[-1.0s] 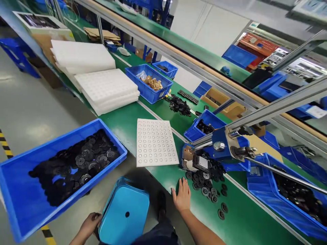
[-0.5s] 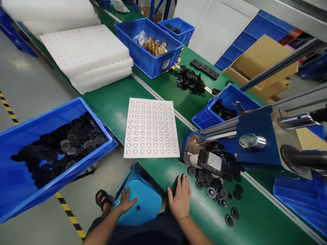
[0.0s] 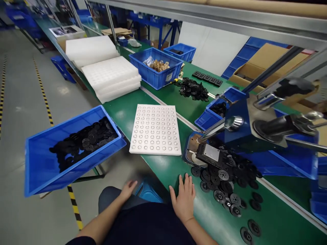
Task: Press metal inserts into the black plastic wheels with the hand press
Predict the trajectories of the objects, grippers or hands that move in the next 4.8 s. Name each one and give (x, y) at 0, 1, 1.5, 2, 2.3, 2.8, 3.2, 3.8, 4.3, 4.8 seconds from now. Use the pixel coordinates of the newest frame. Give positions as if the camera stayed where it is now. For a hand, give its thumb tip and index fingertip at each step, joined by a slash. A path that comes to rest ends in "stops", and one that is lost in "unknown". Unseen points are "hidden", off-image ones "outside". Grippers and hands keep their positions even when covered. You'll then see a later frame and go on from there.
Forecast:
white foam tray of inserts: (156, 129) (154, 123) (157, 118) (158, 121) stops
large black plastic wheel: (246, 235) (246, 235) (246, 235) (246, 235) (246, 235) (246, 235) (246, 235) (244, 235) (240, 232) (214, 207)
left hand: (138, 178)/(136, 179) (171, 140)/(165, 128) (179, 130)/(170, 120) (157, 186)/(154, 184) (156, 177)/(153, 178) (144, 159)/(144, 155) (155, 140)/(155, 138) (151, 141)/(150, 141) (162, 144)/(162, 146) (162, 144)/(163, 145)
right hand: (171, 186)/(179, 175) (233, 232)/(244, 226) outside/(245, 243) (204, 228)/(199, 227) (204, 232)/(199, 232) outside unknown

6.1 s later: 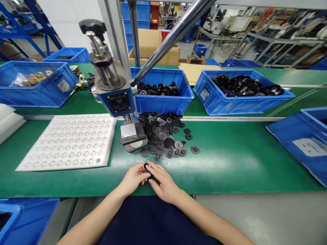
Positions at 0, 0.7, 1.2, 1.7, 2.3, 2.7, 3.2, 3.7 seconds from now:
large black plastic wheel: (148, 170) (141, 165) (140, 164) (141, 166) (144, 172) (144, 174) (145, 172) (138, 166)
dark cylindrical insert with metal shaft: (145, 174) (142, 164) (140, 164) (141, 166) (144, 174) (143, 176) (144, 175) (137, 168)
small black plastic wheel: hidden hidden (160, 170) (161, 169) (146, 174) (145, 177) (145, 174) (139, 166)
left hand: (151, 174)/(150, 171) (143, 167)/(143, 167) (144, 167)/(143, 169) (144, 169)/(144, 171) (142, 175)/(148, 170) (140, 176)/(149, 172) (142, 175)/(148, 172) (138, 173)/(136, 167)
right hand: (152, 180)/(146, 166) (180, 130)/(177, 128) (159, 170)/(158, 162) (157, 172)/(161, 165) (143, 178)/(143, 169) (143, 181)/(142, 173) (143, 177)/(141, 169) (152, 169)/(150, 159)

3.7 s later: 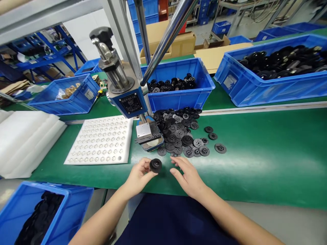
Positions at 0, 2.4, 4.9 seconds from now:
steel press lever with red knob: (168, 39) (195, 121) hidden
large black plastic wheel: (156, 165) (145, 123) (143, 138)
dark cylindrical insert with metal shaft: (155, 166) (140, 126) (135, 140)
small black plastic wheel: (156, 164) (146, 123) (145, 138)
left hand: (156, 171)/(154, 165) (148, 125)/(150, 121) (144, 136)/(142, 135)
right hand: (170, 168)/(168, 158) (221, 151)/(208, 155) unknown

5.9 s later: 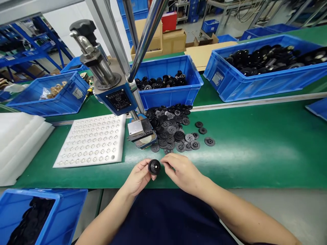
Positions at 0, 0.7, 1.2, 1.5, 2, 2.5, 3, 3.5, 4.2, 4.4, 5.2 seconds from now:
large black plastic wheel: (154, 167) (156, 170) (173, 155) hidden hidden hidden hidden hidden hidden hidden hidden
dark cylindrical insert with metal shaft: (154, 168) (151, 169) (167, 158) hidden hidden hidden hidden hidden hidden hidden hidden
small black plastic wheel: (155, 167) (158, 170) (175, 155) hidden hidden hidden hidden hidden hidden hidden hidden
large black plastic wheel: hidden hidden hidden hidden hidden (189, 132) (174, 163) (174, 161) (166, 165) (164, 165) (150, 159)
dark cylindrical insert with metal shaft: hidden hidden hidden hidden hidden hidden hidden (162, 167) (164, 170) (163, 169) (150, 158)
left hand: (150, 165)/(154, 165) (151, 170)/(152, 165) (157, 167)/(156, 160) (150, 163)/(149, 160) (145, 163)/(145, 160) (115, 149)/(116, 150) unknown
right hand: (164, 164)/(161, 167) (160, 172)/(163, 173) (167, 162)/(170, 158) (181, 99)/(181, 95) (175, 126)/(176, 120) (189, 132)/(186, 129) (172, 164)/(171, 162) (174, 164)/(170, 158) (171, 172)/(162, 163) (167, 177)/(161, 161) (184, 133)/(186, 128)

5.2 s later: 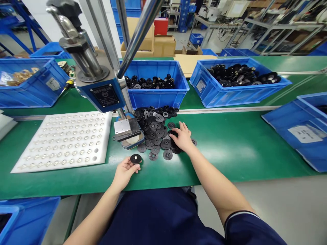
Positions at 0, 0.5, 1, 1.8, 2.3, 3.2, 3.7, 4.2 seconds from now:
large black plastic wheel: (136, 159) (136, 159) (139, 163) (142, 170) (143, 171) (141, 171) (141, 171) (114, 137)
dark cylindrical insert with metal shaft: (136, 159) (136, 158) (139, 163) (141, 170) (142, 172) (140, 171) (140, 171) (105, 139)
small black plastic wheel: (173, 133) (152, 168) (152, 167) (143, 170) (144, 171) (142, 172) (141, 171) (116, 136)
left hand: (140, 163)/(137, 160) (139, 162)/(138, 162) (144, 168)/(143, 166) (143, 170)/(147, 167) (141, 170)/(148, 168) (142, 171)/(144, 167) (143, 170)/(143, 166) (113, 145)/(106, 137)
right hand: (170, 134)/(172, 129) (153, 167)/(152, 161) (148, 172)/(150, 164) (139, 176)/(139, 166) (140, 176)/(141, 167) (141, 178)/(143, 165) (143, 177)/(144, 165) (158, 167)/(155, 164)

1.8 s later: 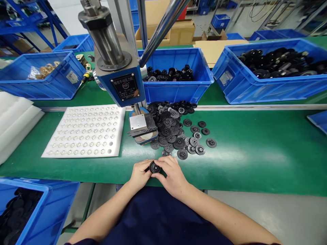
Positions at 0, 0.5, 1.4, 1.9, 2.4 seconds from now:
large black plastic wheel: (155, 167) (156, 168) (154, 168) (154, 168) (129, 132)
dark cylindrical insert with metal shaft: (154, 167) (155, 169) (153, 168) (152, 168) (121, 134)
small black plastic wheel: (156, 167) (157, 169) (155, 169) (154, 168) (131, 132)
left hand: (155, 167)/(160, 165) (154, 167)/(160, 165) (155, 168)/(156, 164) (155, 167)/(156, 164) (129, 141)/(122, 132)
right hand: (152, 173)/(152, 163) (153, 174)/(154, 164) (155, 175)/(156, 163) (157, 176)/(158, 164) (171, 166)/(168, 163)

